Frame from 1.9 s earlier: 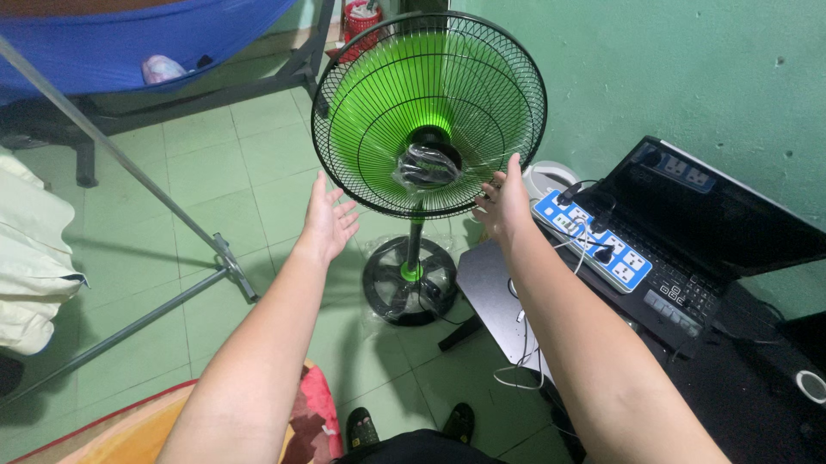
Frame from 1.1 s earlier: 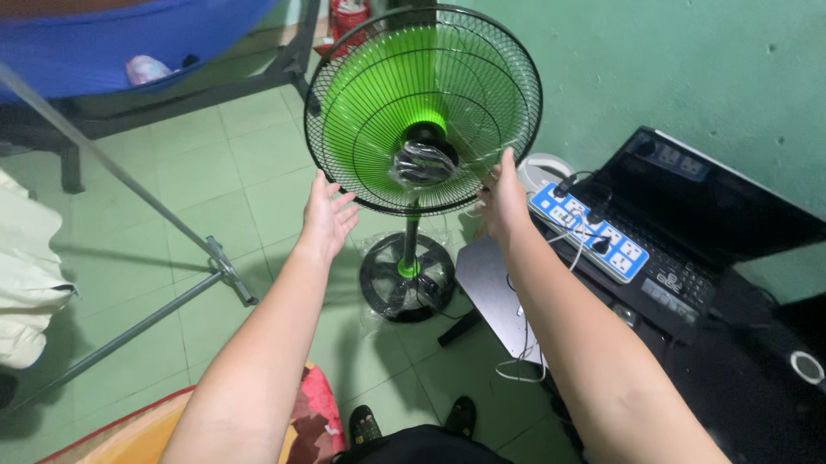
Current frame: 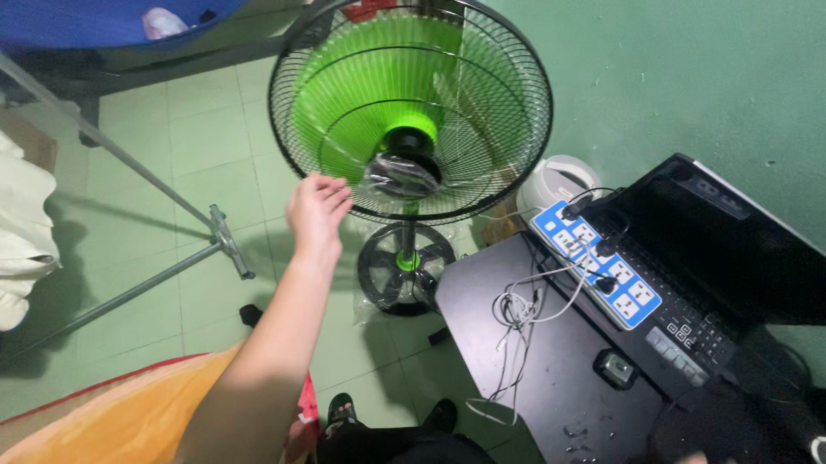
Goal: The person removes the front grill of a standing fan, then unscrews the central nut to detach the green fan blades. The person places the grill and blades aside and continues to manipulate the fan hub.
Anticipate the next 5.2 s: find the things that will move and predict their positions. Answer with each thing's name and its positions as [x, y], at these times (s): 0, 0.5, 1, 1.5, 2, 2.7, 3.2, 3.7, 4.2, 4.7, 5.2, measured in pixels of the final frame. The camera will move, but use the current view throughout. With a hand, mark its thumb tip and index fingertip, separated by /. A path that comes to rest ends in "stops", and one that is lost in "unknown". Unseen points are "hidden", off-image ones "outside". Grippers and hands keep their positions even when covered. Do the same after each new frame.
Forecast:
black wire front fan grill: [409, 126] [409, 126] [409, 126] [409, 126] [409, 126] [405, 142] [409, 141] [411, 156] [420, 165] [418, 164] [406, 149]
black standing fan with rear guard: [409, 155] [409, 155] [409, 155] [409, 155] [409, 155] [404, 163] [408, 160] [407, 174] [414, 179] [412, 179] [405, 169]
black power plug: [604, 284] [629, 290] [615, 291] [575, 313] [513, 249] stops
left hand: [313, 177]/[327, 183] [424, 232]/[430, 241] [493, 268]/[495, 269] [415, 235]/[421, 243] [291, 159]/[307, 168] [342, 71]/[327, 54] [343, 73]/[320, 55] [418, 40]/[394, 28] [428, 24]/[399, 27] [429, 30]/[396, 31] [252, 99]/[274, 111]
right hand: [684, 416]/[697, 422] [615, 299]/[623, 285] [610, 306]/[618, 300] [570, 329]/[581, 330] [582, 305]/[595, 300] [525, 82]/[527, 76] [526, 82]/[530, 77] [563, 167]/[549, 172] [526, 219]/[513, 206] [544, 218]/[529, 207] [490, 44]/[522, 70]

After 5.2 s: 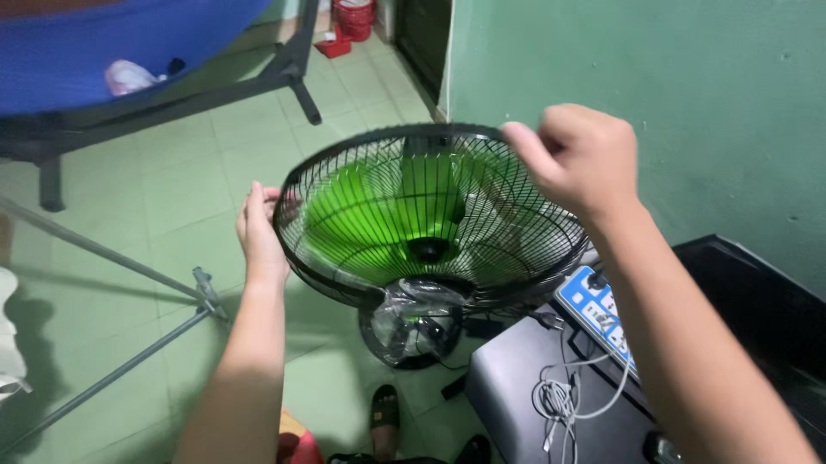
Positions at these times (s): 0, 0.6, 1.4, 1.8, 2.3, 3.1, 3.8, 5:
black wire front fan grill: [430, 226] [421, 224] [443, 233] [447, 232] [449, 230] [451, 229] [441, 229] [452, 221]
black standing fan with rear guard: [427, 242] [421, 238] [436, 243] [439, 241] [442, 239] [445, 239] [436, 242] [438, 234]
left hand: [256, 182]/[280, 190] [262, 191]/[274, 211] [459, 123]/[436, 126] [457, 119]/[440, 125] [471, 135]/[443, 127] [566, 182]/[528, 147] [262, 208]/[283, 211] [289, 183]/[292, 184]
right hand: [523, 123]/[559, 147] [497, 125]/[532, 145] [536, 281]/[509, 273] [510, 279]/[490, 259] [509, 282]/[495, 261] [517, 286]/[504, 261] [563, 270]/[541, 251] [526, 275]/[509, 257]

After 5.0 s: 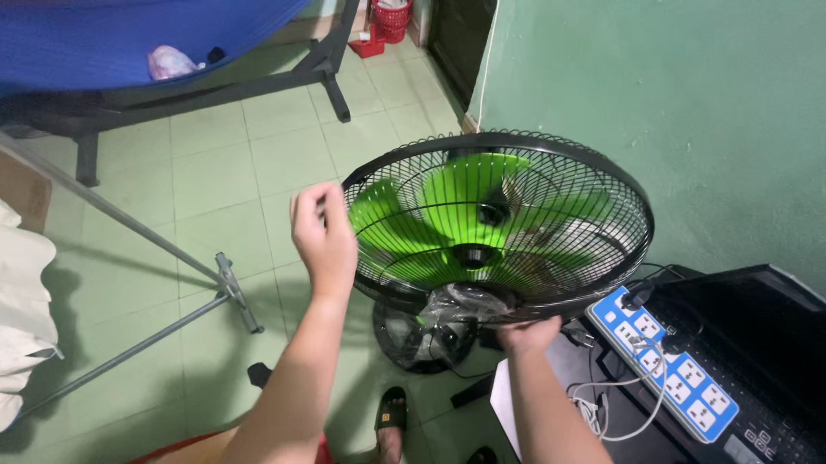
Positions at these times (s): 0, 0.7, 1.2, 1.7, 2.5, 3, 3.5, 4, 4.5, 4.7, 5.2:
black wire front fan grill: [488, 237] [487, 247] [483, 250] [475, 250] [471, 250] [473, 251] [483, 252] [493, 256] [486, 252] [483, 258] [450, 239]
black standing fan with rear guard: [471, 249] [476, 254] [472, 260] [472, 261] [470, 262] [472, 263] [483, 264] [490, 266] [483, 260] [481, 265] [449, 247]
left hand: [338, 189]/[339, 189] [507, 150]/[476, 152] [503, 175]/[476, 152] [310, 220]/[322, 226] [309, 228]/[318, 231] [352, 199]/[344, 196] [461, 165]/[434, 160] [464, 169]/[442, 163] [570, 187]/[549, 171] [563, 189]/[552, 166] [563, 178]/[537, 148]
right hand: [551, 296]/[534, 276] [516, 308]/[503, 282] [567, 311]/[550, 288] [663, 231]/[643, 234] [634, 215]/[638, 221] [629, 210]/[635, 218] [612, 196]/[621, 193] [681, 235]/[660, 236] [663, 252]/[649, 260] [663, 244]/[653, 264] [632, 241]/[621, 254]

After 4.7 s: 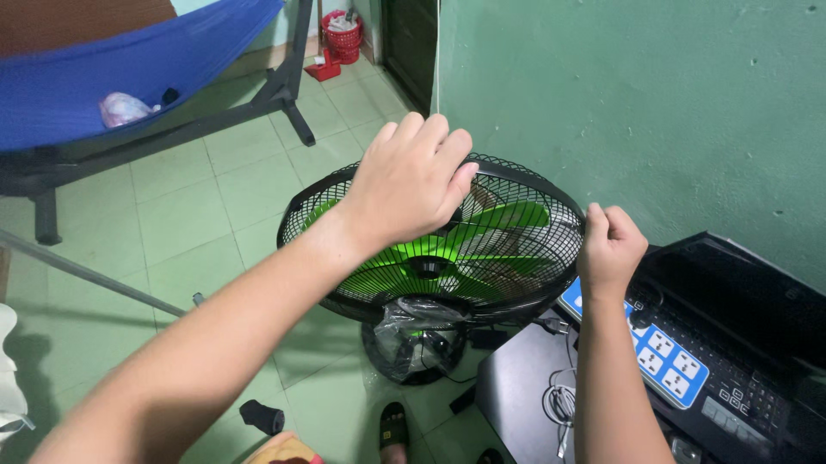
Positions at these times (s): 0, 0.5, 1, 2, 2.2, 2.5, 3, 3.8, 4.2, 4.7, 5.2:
black wire front fan grill: [430, 250] [396, 238] [400, 239] [420, 259] [421, 268] [419, 258] [420, 260] [432, 255] [439, 268] [443, 254] [441, 271]
black standing fan with rear guard: [429, 258] [400, 247] [406, 246] [423, 267] [422, 272] [422, 262] [424, 269] [431, 261] [429, 267] [435, 257] [406, 244]
left hand: [473, 171]/[459, 152] [470, 162]/[443, 138] [466, 168]/[437, 146] [480, 193]/[452, 187] [474, 214]/[452, 197] [450, 231]/[428, 183] [405, 267]/[380, 189] [401, 210]/[377, 186] [316, 216]/[317, 225] [320, 206]/[323, 215] [319, 220]/[319, 229]
right hand: [597, 210]/[593, 230] [569, 212]/[563, 226] [557, 209]/[555, 239] [556, 229]/[550, 257] [559, 236]/[552, 257] [522, 223]/[534, 222] [477, 228]/[509, 206] [579, 276]/[554, 274] [582, 278]/[559, 275] [564, 273]/[554, 269] [567, 287]/[558, 291]

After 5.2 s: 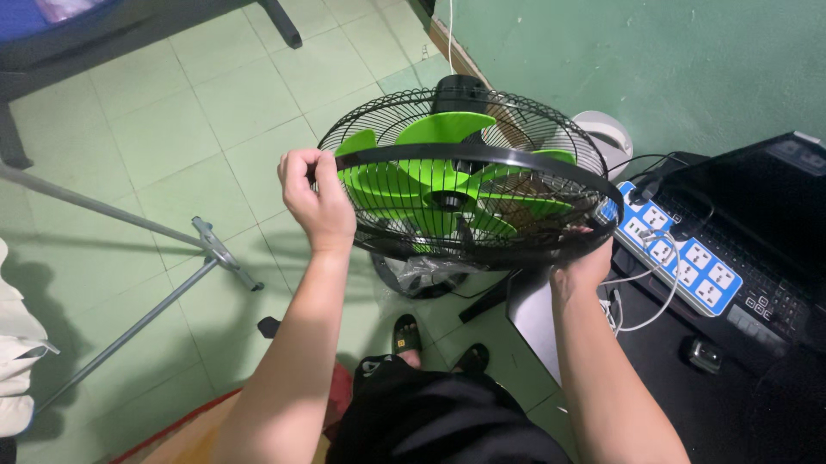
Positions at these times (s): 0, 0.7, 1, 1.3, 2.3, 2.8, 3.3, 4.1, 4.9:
black wire front fan grill: [467, 209] [446, 302] [422, 375] [548, 462] [622, 414] [644, 405] [633, 415] outside outside
black wired computer mouse: hidden outside outside outside outside outside [764, 447] [769, 364] [769, 364]
left hand: [324, 155]/[325, 166] [216, 260]/[235, 298] [128, 386]/[168, 431] outside [541, 370]/[558, 318] [595, 397]/[598, 343] [588, 424]/[578, 361] [662, 438]/[655, 391] [703, 421]/[692, 429]
right hand: [605, 222]/[595, 226] [631, 251]/[610, 240] [649, 308]/[623, 271] outside/[812, 364] outside [786, 443]/[767, 457] [720, 401]/[735, 403] outside outside

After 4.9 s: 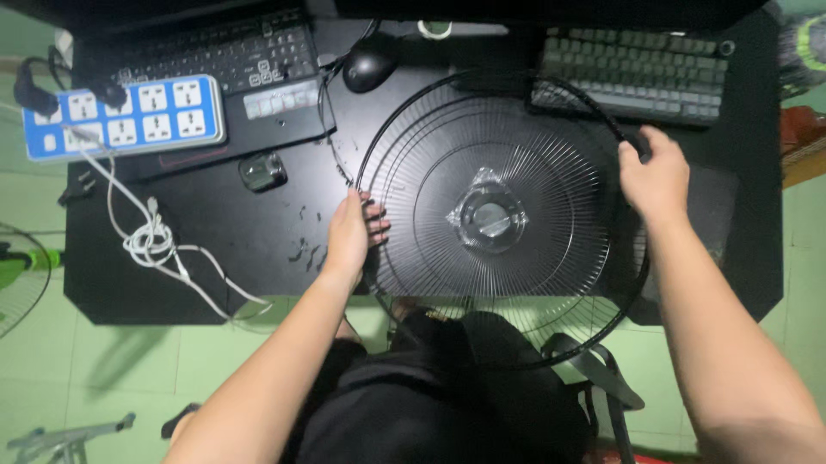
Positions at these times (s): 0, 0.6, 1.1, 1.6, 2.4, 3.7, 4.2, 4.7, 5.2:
black wire front fan grill: [497, 217] [475, 205] [475, 205] [475, 205] [475, 205] hidden hidden hidden hidden
green fan blades: [19, 262] [19, 262] [19, 262] [19, 262] outside outside outside outside outside
left hand: [351, 191]/[371, 196] [207, 201]/[237, 190] outside outside outside outside outside outside outside
right hand: [623, 143]/[640, 131] [402, 147]/[414, 120] outside outside outside outside outside outside outside

